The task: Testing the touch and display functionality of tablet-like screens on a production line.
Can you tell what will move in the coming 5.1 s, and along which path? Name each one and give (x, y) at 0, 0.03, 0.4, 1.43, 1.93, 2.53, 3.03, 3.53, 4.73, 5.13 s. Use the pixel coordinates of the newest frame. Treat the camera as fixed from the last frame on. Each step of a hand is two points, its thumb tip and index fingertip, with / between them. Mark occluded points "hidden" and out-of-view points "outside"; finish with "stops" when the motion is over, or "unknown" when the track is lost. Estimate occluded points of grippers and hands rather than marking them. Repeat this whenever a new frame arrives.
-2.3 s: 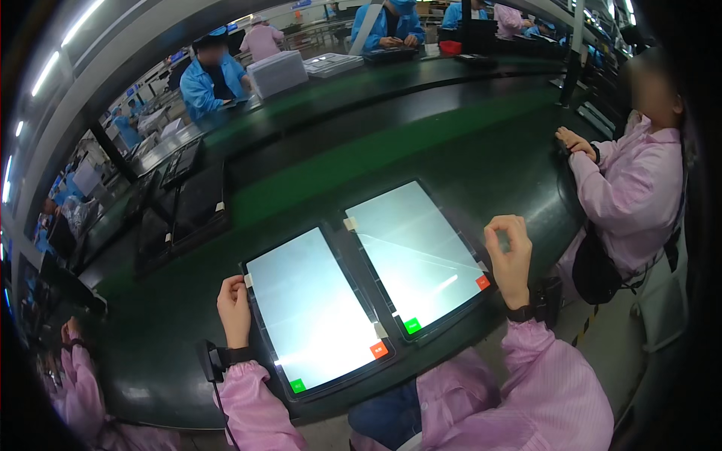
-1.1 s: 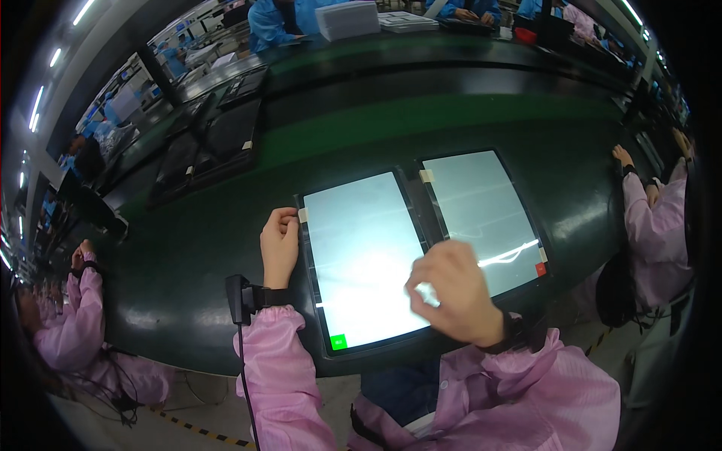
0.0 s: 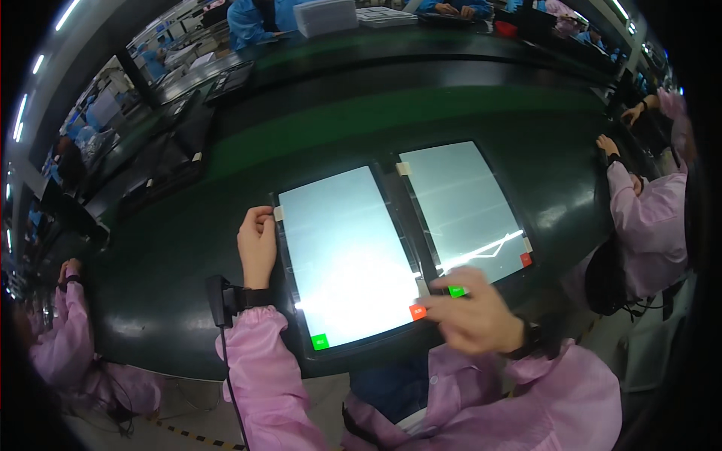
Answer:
left hand: (268, 219)/(269, 211) (269, 219)/(269, 211) (268, 221)/(267, 212) (264, 246)/(268, 223) (263, 221)/(267, 198) (274, 226)/(279, 205) (309, 261)/(320, 239) (361, 317)/(383, 292) (319, 200)/(325, 177) (330, 198)/(344, 172)
right hand: (443, 328)/(428, 314) (427, 340)/(411, 325) (402, 299)/(393, 275) (475, 189)/(467, 176) (426, 177)/(409, 162) (428, 181)/(413, 168) (464, 205)/(449, 191) (511, 244)/(497, 229) (498, 170)/(489, 153) (479, 168)/(471, 149)

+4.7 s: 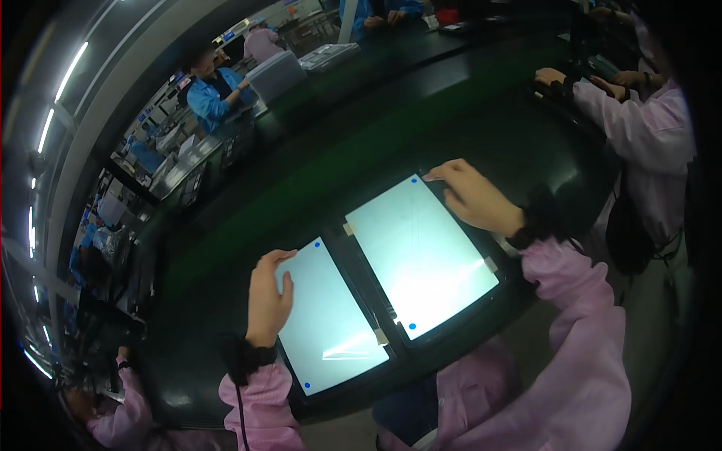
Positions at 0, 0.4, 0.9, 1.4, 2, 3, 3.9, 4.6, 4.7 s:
left hand: (285, 277)/(283, 258) (299, 270)/(302, 245) (303, 270)/(307, 242) (306, 279)/(307, 253) (302, 344)/(306, 315) (305, 411)/(306, 384) (275, 331)/(270, 312) (293, 272)/(295, 246) (302, 263)/(306, 237)
right hand: (449, 193)/(434, 180) (435, 194)/(421, 177) (433, 194)/(420, 178) (434, 206)/(421, 191) (442, 278)/(423, 263) (448, 340)/(416, 328) (434, 241)/(415, 230) (386, 220)/(368, 207) (378, 223)/(360, 211)

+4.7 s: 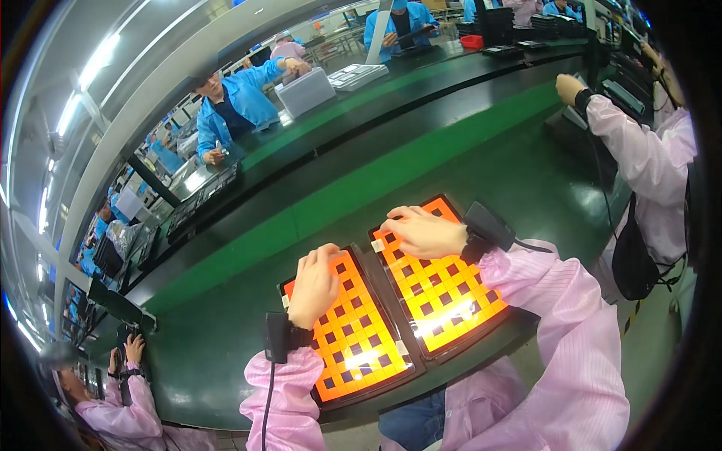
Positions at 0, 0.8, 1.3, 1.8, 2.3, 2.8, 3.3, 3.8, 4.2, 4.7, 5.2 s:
left hand: (329, 275)/(335, 251) (277, 306)/(280, 288) (277, 314)/(280, 294) (303, 395)/(305, 370) (333, 423)/(333, 399) (391, 387)/(400, 359) (338, 277)/(339, 254) (368, 364)/(376, 333) (359, 398)/(364, 372) (313, 399)/(309, 378) (332, 297)/(331, 271)
right hand: (404, 242)/(387, 230) (456, 210)/(440, 203) (459, 213)/(448, 206) (508, 282)/(492, 268) (518, 325)/(500, 307) (454, 358)/(437, 346) (389, 245)/(381, 230) (440, 338)/(424, 319) (460, 345)/(435, 324) (471, 294)/(448, 275) (411, 252)/(400, 232)

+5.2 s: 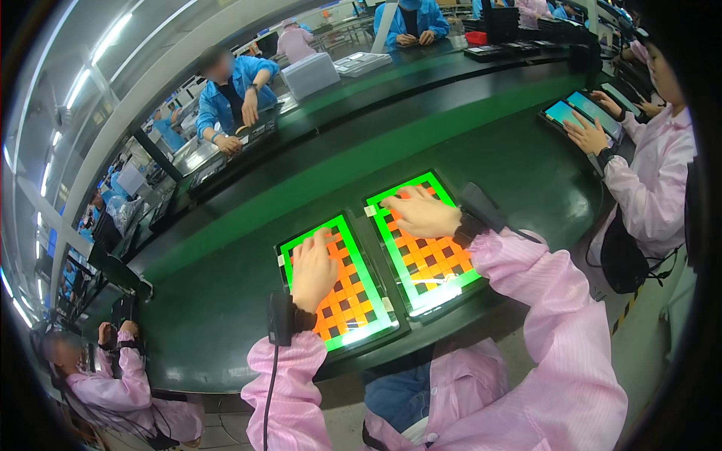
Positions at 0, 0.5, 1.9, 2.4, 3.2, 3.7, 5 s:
left hand: (326, 260)/(326, 234) (318, 275)/(319, 246) (297, 325)/(304, 301) (319, 350)/(327, 322) (312, 365)/(318, 331) (302, 281)/(301, 254) (312, 315)/(317, 289)
right hand: (401, 220)/(392, 202) (405, 230)/(391, 213) (473, 241)/(459, 230) (472, 270)/(451, 259) (442, 228)/(427, 214) (455, 288)/(433, 276) (467, 257)/(447, 241)

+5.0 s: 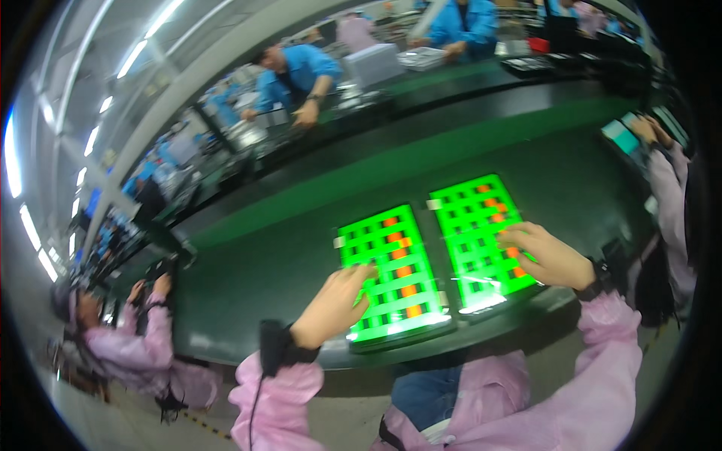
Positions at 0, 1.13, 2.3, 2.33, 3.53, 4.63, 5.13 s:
left hand: (364, 299)/(373, 275) (374, 340)/(395, 323) (368, 354)/(366, 343) (378, 367)/(374, 359) (388, 240)/(380, 227) (372, 403)/(376, 405) (385, 356)/(386, 361)
right hand: (521, 262)/(505, 244) (493, 202)/(481, 183) (523, 298)/(514, 290) (518, 314)/(511, 306) (460, 200)/(455, 185) (549, 290)/(546, 285) (607, 134)/(595, 128)

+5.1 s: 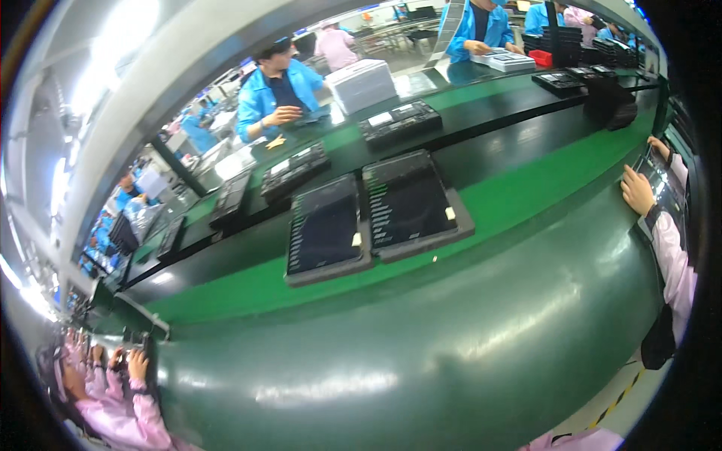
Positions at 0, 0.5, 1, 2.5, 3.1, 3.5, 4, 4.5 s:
left hand: (393, 422)/(394, 424) (398, 411)/(399, 413) (412, 439)/(413, 439) (446, 381)/(445, 358) (465, 364)/(481, 376) (471, 363)/(486, 374) stops
right hand: (635, 175)/(623, 167) (643, 176)/(628, 169) (660, 236)/(646, 223) (463, 372)/(450, 360) (471, 369)/(465, 385) (481, 367)/(472, 380) stops

